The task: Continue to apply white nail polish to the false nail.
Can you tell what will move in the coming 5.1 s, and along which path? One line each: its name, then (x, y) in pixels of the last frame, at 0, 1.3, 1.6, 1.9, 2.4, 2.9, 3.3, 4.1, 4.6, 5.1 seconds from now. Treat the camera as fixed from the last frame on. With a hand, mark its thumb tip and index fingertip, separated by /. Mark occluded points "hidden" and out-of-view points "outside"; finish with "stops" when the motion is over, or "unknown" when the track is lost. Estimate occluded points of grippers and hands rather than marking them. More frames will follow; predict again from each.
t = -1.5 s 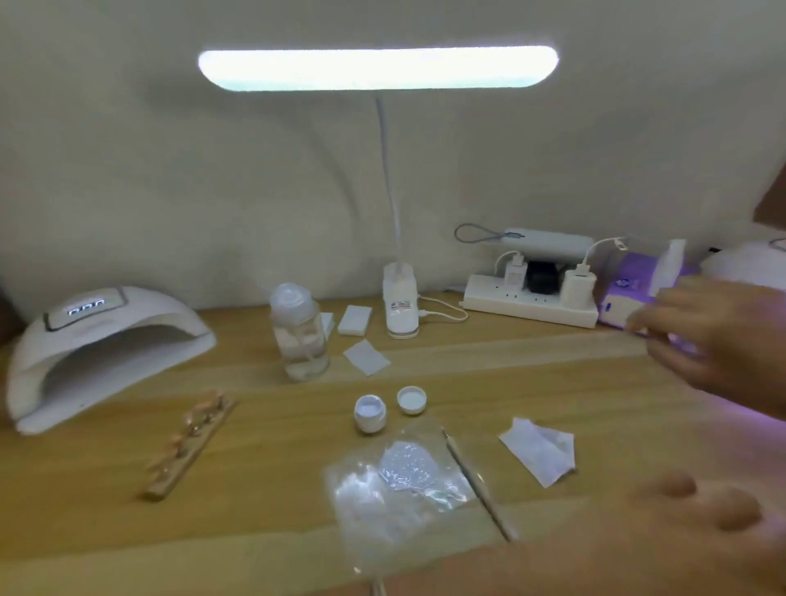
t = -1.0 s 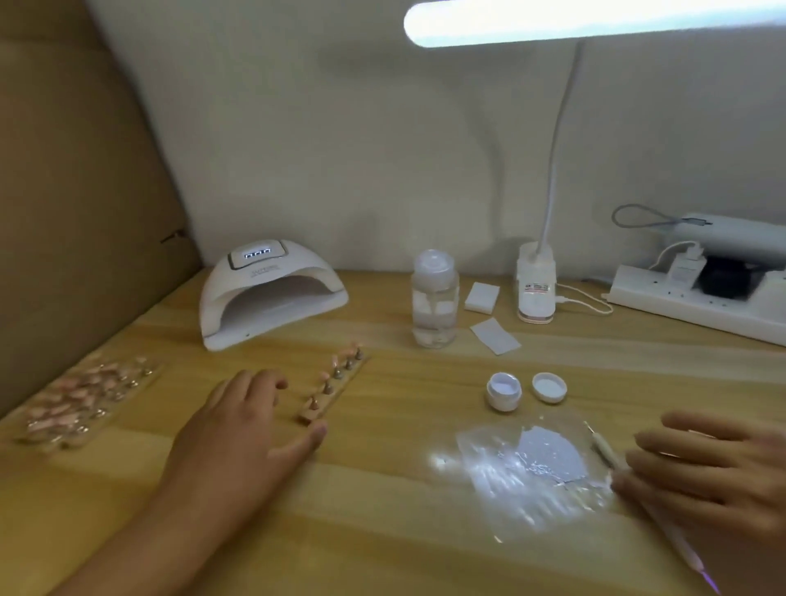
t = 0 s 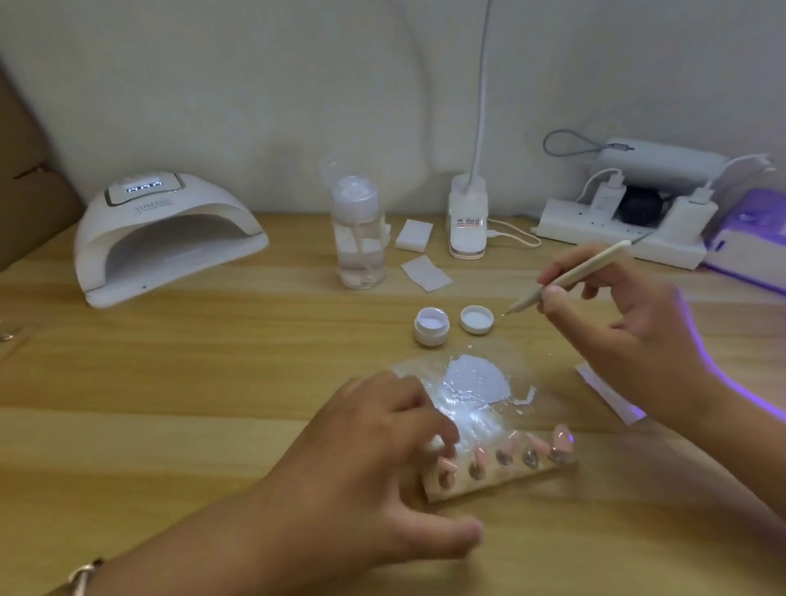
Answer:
white dotting pen: (571, 276) (610, 371) (648, 417) (601, 404) (581, 402) (576, 399) (571, 400) (571, 398) (570, 402) (568, 406)
small white gel jar: (431, 327) (478, 337) (481, 340) (481, 342) (479, 343) stops
left hand: (483, 522)/(464, 453) (466, 325)/(471, 308) (466, 325)/(476, 313) (474, 335)/(468, 312) (477, 336)/(465, 313) (471, 330)/(468, 316) (476, 329)/(460, 309) (472, 326)/(460, 309) (456, 325)/(463, 310) (457, 327)/(466, 314)
right hand: (550, 293)/(538, 285) (574, 359)/(541, 350) (604, 403)/(580, 388) (580, 399)/(549, 363) (568, 400)/(530, 363) (561, 397)/(523, 361) (559, 398)/(521, 358) (560, 396)/(521, 359) (562, 402)/(523, 371) (562, 408)/(520, 385)

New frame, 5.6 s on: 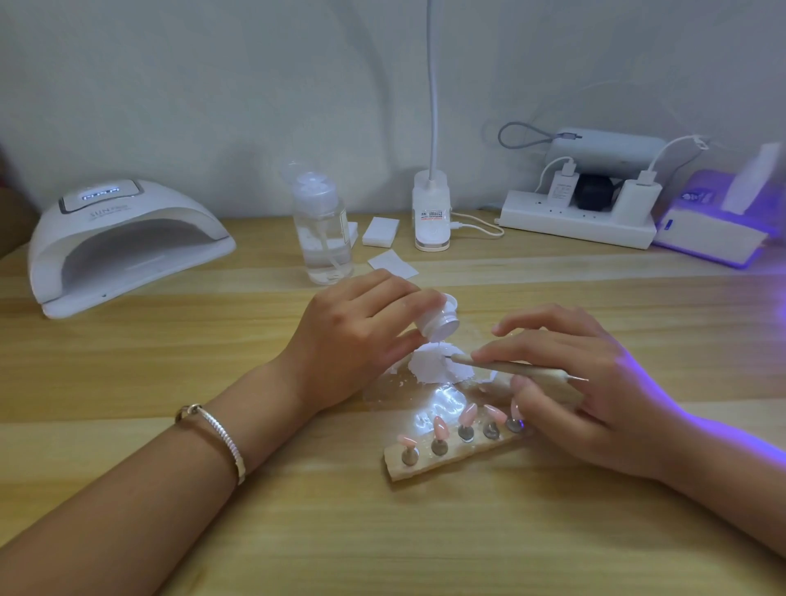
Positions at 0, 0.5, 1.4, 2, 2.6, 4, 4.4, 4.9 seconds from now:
white dotting pen: (516, 367) (522, 356) (524, 354) (523, 352) (530, 345) (582, 412) stops
small white gel jar: (438, 321) (432, 313) (410, 308) (375, 311) stops
pink false nail on metal stand: (409, 451) (409, 451) (409, 451) (409, 451) (409, 447) (452, 488) stops
left hand: (429, 311)/(425, 293) (422, 318)/(412, 285) (412, 322)/(408, 301) (386, 307)/(352, 315) (426, 477)/(425, 435) (462, 504)/(474, 508) stops
right hand: (515, 374)/(478, 358) (525, 360)/(485, 342) (526, 356)/(486, 341) (520, 362)/(483, 347) (529, 348)/(488, 348) (463, 389)/(485, 450) (453, 391)/(483, 450) (465, 382)/(484, 444)

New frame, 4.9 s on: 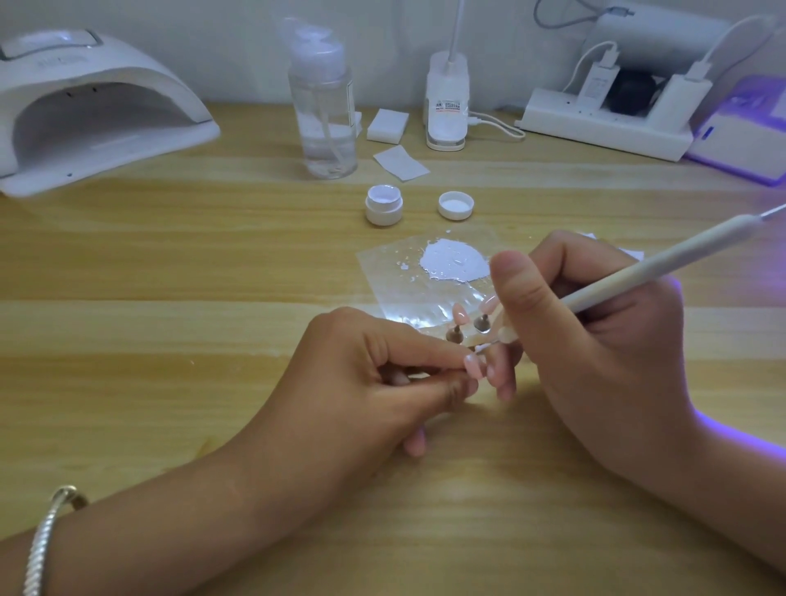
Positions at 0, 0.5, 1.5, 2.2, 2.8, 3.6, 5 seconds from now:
white dotting pen: (635, 275) (671, 291) (632, 281) (668, 290) (638, 285) (711, 242) (540, 148)
pink false nail on metal stand: (473, 367) (472, 371) (471, 364) (472, 362) (470, 359) (423, 291) (425, 330)
left hand: (479, 384)/(499, 385) (480, 383)/(496, 372) (481, 381)/(495, 380) (486, 375)/(496, 363) (482, 371)/(499, 370) (454, 317)/(448, 300) (489, 346)/(471, 307)
right hand: (502, 253)/(515, 321) (578, 208)/(580, 286) (500, 258)/(516, 327) (557, 223)/(565, 304) (499, 262)/(514, 334) (619, 181)/(613, 263) (457, 181)/(508, 210)

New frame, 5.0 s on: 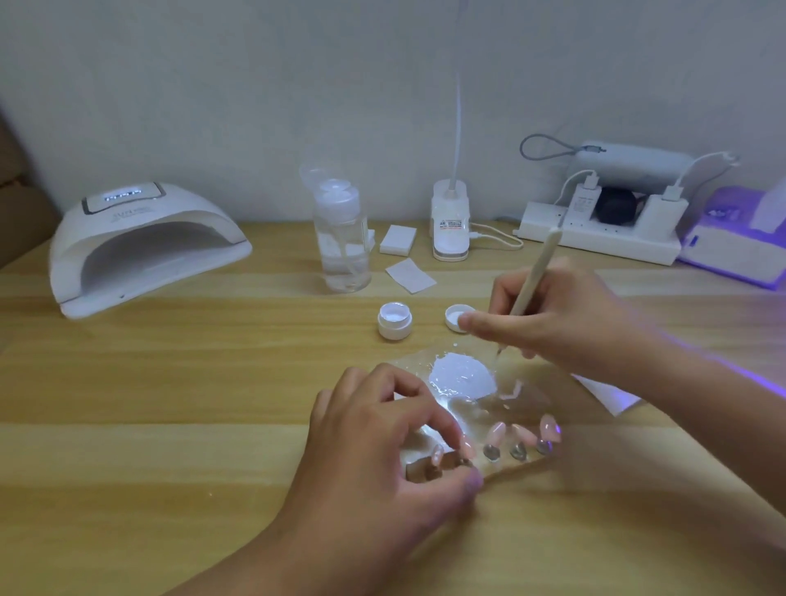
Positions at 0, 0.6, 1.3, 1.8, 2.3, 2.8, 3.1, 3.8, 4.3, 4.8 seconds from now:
white dotting pen: (531, 285) (542, 256) (624, 317) (582, 306) (582, 306) (595, 234) (502, 308) (576, 294) (570, 301) (566, 305)
pink false nail on metal stand: (467, 453) (470, 456) (460, 404) (455, 396) (457, 397) (454, 394) (431, 378) (447, 390) stops
left hand: (496, 487)/(478, 438) (488, 458)/(478, 463) (476, 419)/(470, 403) (459, 395)/(466, 370) (462, 399)/(473, 402) (469, 404)/(464, 381) (444, 394)/(445, 385) (455, 403)/(460, 393) (457, 402)/(465, 396) (458, 398)/(465, 401)
right hand: (459, 313)/(508, 336) (476, 253)/(491, 307) (493, 292)/(516, 369) (464, 284)/(487, 361) (455, 294)/(484, 368) (466, 239)/(495, 300) (450, 305)/(467, 353) (458, 290)/(471, 356) (449, 303)/(466, 367) (442, 308)/(463, 372)

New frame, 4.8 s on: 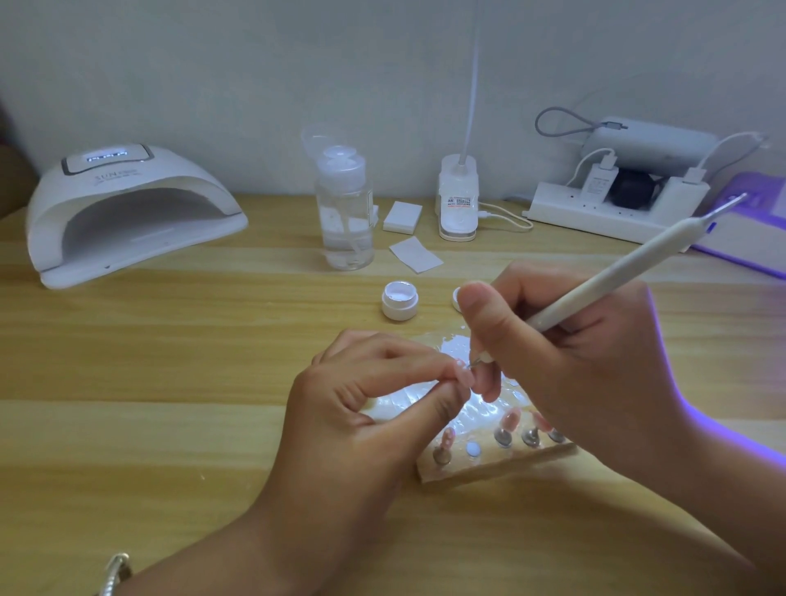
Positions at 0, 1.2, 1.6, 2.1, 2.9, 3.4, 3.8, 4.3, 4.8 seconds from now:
white dotting pen: (605, 283) (524, 303) (640, 242) (622, 295) (613, 299) (674, 222) (687, 206) (682, 212) (644, 240)
pink false nail on metal stand: (464, 376) (457, 368) (460, 370) (462, 372) (460, 372) (463, 371) (496, 426) (488, 432) (479, 433)
left hand: (475, 383)/(483, 385) (465, 384)/(473, 365) (473, 388)/(475, 375) (472, 389)/(481, 376) (470, 388)/(480, 377) (475, 393)/(474, 379) (521, 441)/(508, 411) (519, 458)/(511, 418) (508, 478)/(484, 429)
right hand: (465, 284)/(483, 354) (461, 291)/(479, 344) (494, 232)/(514, 305) (462, 276)/(489, 350) (457, 292)/(481, 357) (546, 184)/(556, 264) (544, 181)/(555, 257) (541, 198)/(547, 273) (529, 232)/(543, 292)

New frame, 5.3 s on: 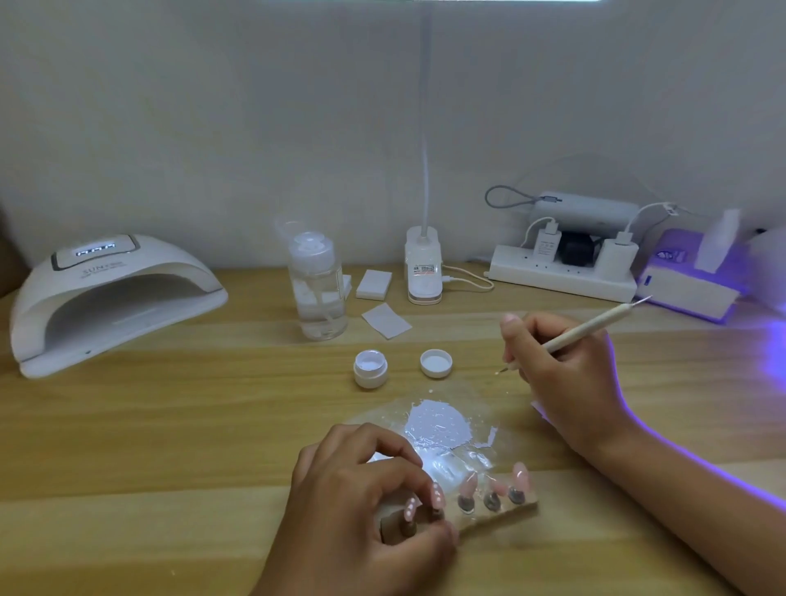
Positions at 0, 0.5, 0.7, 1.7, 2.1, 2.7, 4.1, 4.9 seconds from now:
white dotting pen: (575, 334) (562, 342) (558, 344) (485, 374) (482, 370) (521, 363) (552, 395) (550, 377)
pink false nail on metal stand: (467, 494) (467, 494) (467, 494) (459, 486) (458, 488) (439, 464) (432, 450) (435, 451)
left hand: (464, 549)/(455, 496) (456, 542)/(446, 462) (455, 538)/(440, 490) (478, 508)/(476, 453) (483, 494)/(492, 454) (452, 474)/(449, 467) (444, 446)/(448, 445) (443, 450)/(449, 461)
right hand: (505, 318)/(519, 369) (495, 326)/(515, 373) (494, 328)/(513, 375) (439, 348)/(445, 402) (440, 346)/(448, 402) (474, 323)/(458, 377) (425, 369)/(455, 421) (425, 365)/(461, 420)

